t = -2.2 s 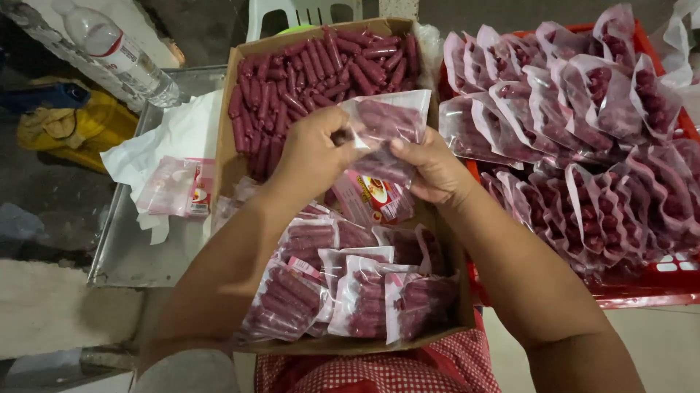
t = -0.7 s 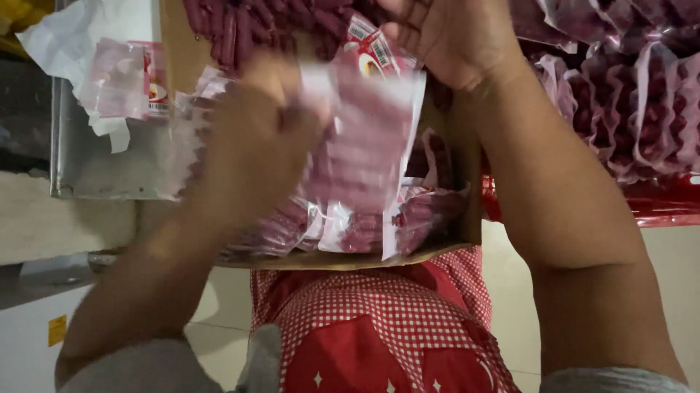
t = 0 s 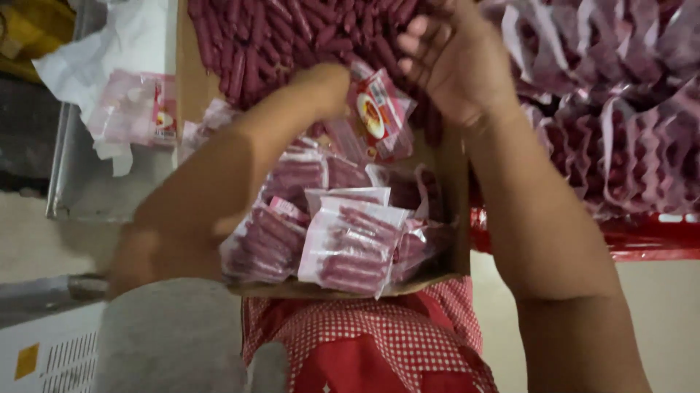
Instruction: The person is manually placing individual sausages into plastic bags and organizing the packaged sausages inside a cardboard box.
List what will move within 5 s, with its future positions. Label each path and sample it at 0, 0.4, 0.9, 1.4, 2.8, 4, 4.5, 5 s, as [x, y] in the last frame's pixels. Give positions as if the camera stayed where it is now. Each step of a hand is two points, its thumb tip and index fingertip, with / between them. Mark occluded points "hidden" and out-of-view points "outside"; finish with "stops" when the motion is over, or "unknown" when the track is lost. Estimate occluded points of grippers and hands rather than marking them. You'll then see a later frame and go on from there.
clear bag with pink label: hidden [366, 114] outside outside [398, 65] [394, 69] [390, 72] [378, 83]
handful of red sausages: hidden hidden hidden hidden hidden [332, 96] [348, 86] [367, 85]
left hand: [349, 117]/[344, 98] [340, 95]/[345, 92] [305, 7]/outside [356, 24]/outside [270, 77]/[240, 47] [336, 124]/[353, 69] [363, 86]/[378, 44] [381, 98]/[372, 57]
right hand: outside/[430, 7] outside [395, 46]/[391, 50] [424, 18]/[421, 10] [405, 30]/[401, 24] [399, 49]/[391, 31] [383, 50]/[372, 42] [371, 58]/[363, 55]

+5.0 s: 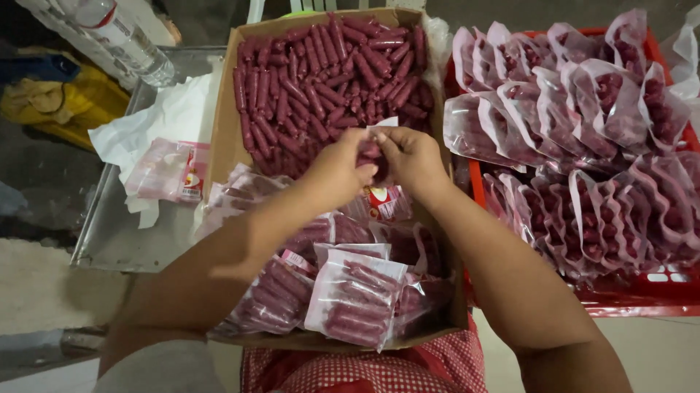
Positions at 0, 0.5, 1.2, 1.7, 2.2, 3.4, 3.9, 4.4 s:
clear bag with pink label: [377, 158] [367, 168] [371, 121] [371, 144] [379, 129] [389, 115] [391, 125] [357, 147]
handful of red sausages: [369, 158] [366, 170] [371, 124] [372, 149] [379, 134] [385, 135] [389, 129] [357, 148]
left hand: [381, 169]/[373, 137] [370, 158]/[361, 160] [324, 143]/[326, 136] [346, 133]/[353, 115] [362, 96]/[365, 59] [373, 124]/[362, 121] [371, 115]/[360, 106] [319, 123]/[314, 128]
right hand: [372, 140]/[366, 137] [377, 140]/[365, 120] [392, 128]/[382, 125] [392, 135]/[371, 116] [410, 127]/[380, 101] [420, 107]/[382, 104] [427, 111]/[392, 99] [428, 119]/[367, 103]

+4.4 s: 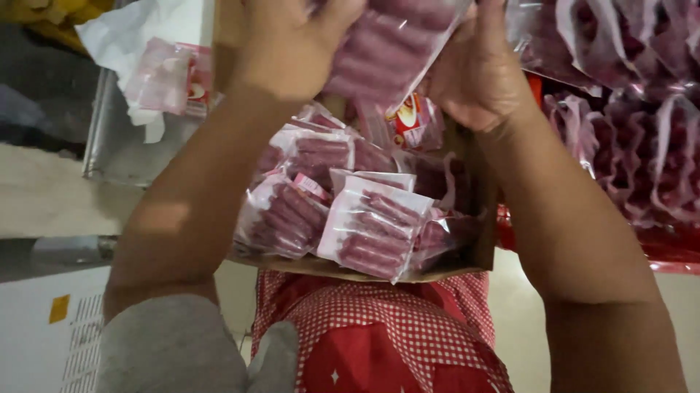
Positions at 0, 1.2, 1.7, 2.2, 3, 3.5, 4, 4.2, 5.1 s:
clear bag with pink label: [388, 46] [299, 195] stops
clear bag with pink label: hidden [398, 95] outside outside [439, 30] [425, 53] [421, 63] [424, 64] [421, 97]
handful of red sausages: [388, 48] [300, 198] stops
handful of red sausages: hidden hidden hidden hidden hidden hidden [317, 72] [318, 24] outside
left hand: outside/[335, 7] [367, 85]/[368, 84] [366, 7]/outside outside [354, 30]/[334, 18] [364, 49]/[324, 36] [331, 47]/[322, 23] [329, 4]/outside outside
right hand: outside outside [410, 46]/[387, 58] outside/[456, 3] outside [451, 16]/outside [445, 26]/[440, 5] [443, 30]/[435, 9] [434, 49]/[432, 63]

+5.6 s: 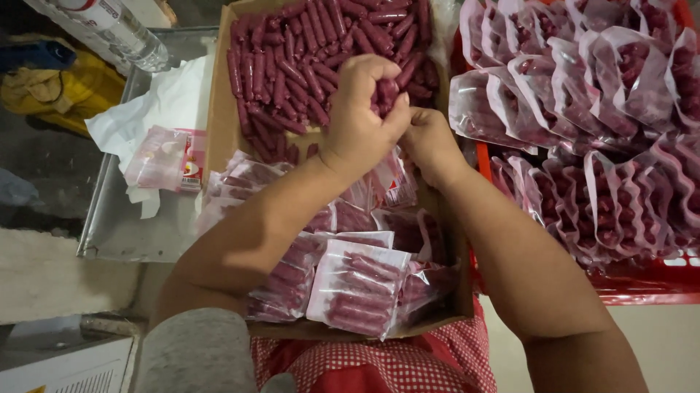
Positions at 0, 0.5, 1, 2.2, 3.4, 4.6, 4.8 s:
clear bag with pink label: [388, 166] [389, 149] [393, 144] [405, 83] [386, 93] [399, 91] [400, 99]
handful of red sausages: [385, 96] [389, 149] [391, 153] [400, 98] [385, 115] [395, 105] [395, 120]
left hand: [400, 93]/[395, 72] [398, 93]/[399, 87] [391, 71]/[392, 67] [391, 62]/[400, 19] [297, 104]/[299, 67] [334, 61]/[326, 58] [387, 81]/[375, 81]
right hand: [393, 119]/[399, 139] [396, 96]/[399, 126] [396, 100]/[395, 125] [440, 91]/[396, 83] [448, 64]/[389, 75] [417, 85]/[400, 77] [403, 93]/[399, 84]

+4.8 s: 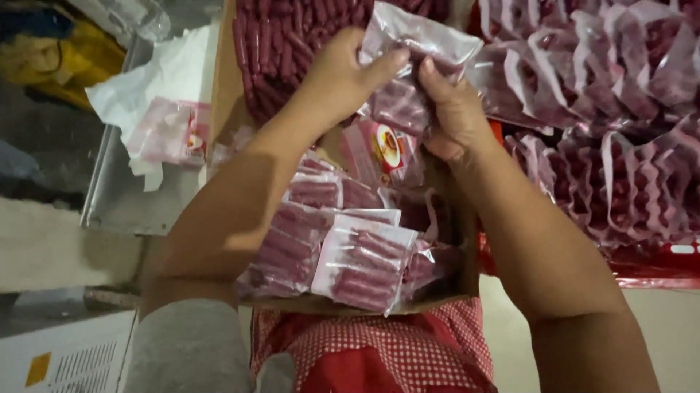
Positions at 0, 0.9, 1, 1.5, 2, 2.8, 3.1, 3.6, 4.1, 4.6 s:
clear bag with pink label: [413, 70] [302, 243] stops
clear bag with pink label: hidden hidden hidden [385, 145] [371, 36] [433, 62] [430, 50] [418, 89] [407, 87] [396, 102]
handful of red sausages: [407, 93] [304, 246] stops
left hand: [401, 50]/[387, 51] [281, 195]/[282, 170] [295, 173]/[298, 149] [381, 138]/[375, 127] [349, 48]/[353, 43] [426, 73]/[421, 73] [390, 46]/[380, 49] [368, 99]/[338, 82] [346, 87]/[346, 72] [351, 108]/[364, 74]
right hand: [417, 63]/[413, 54] [420, 66]/[419, 60] [417, 69]/[415, 64] [424, 69]/[422, 63] [409, 84]/[400, 95] [444, 51]/[438, 87] [464, 41]/[460, 41] [451, 51]/[446, 48] [442, 58]/[437, 49] [424, 75]/[418, 56]

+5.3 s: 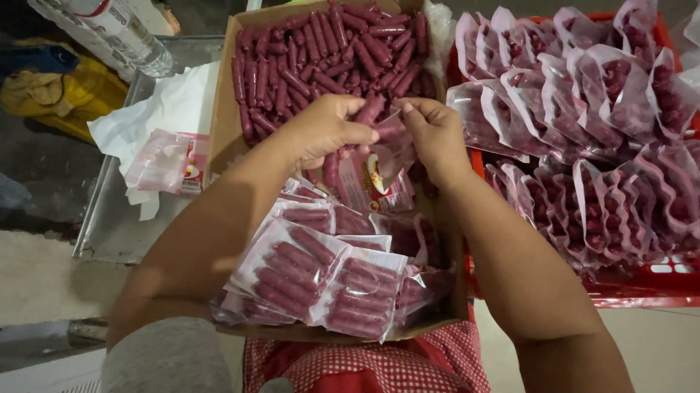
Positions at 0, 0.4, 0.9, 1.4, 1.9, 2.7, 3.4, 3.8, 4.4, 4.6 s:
clear bag with pink label: [392, 147] [391, 158] [396, 146] [394, 142] [410, 133] [387, 148] [399, 144] [395, 137] [398, 94] [392, 105]
handful of red sausages: [363, 131] [393, 126] [389, 124] [381, 130] [397, 119] [378, 139] [388, 141] [395, 143] [394, 101] [388, 110]
red sausage: hidden hidden hidden hidden hidden [306, 172] [386, 121] hidden hidden hidden
left hand: [372, 142]/[373, 112] [394, 152]/[393, 118] [387, 135]/[388, 120] [389, 33]/[394, 42] [384, 72]/[393, 55] [326, 169]/[316, 153] [381, 133]/[385, 119] [384, 113]/[394, 100] [347, 96]/[365, 73] [346, 109]/[360, 80]
right hand: [407, 108]/[393, 102] [406, 105]/[392, 103] [412, 98]/[400, 96] [409, 101]/[397, 104] [418, 103]/[410, 107] [413, 104]/[400, 104] [402, 105]/[389, 106] [420, 91]/[418, 67] [403, 110]/[404, 81] [393, 131]/[381, 88]

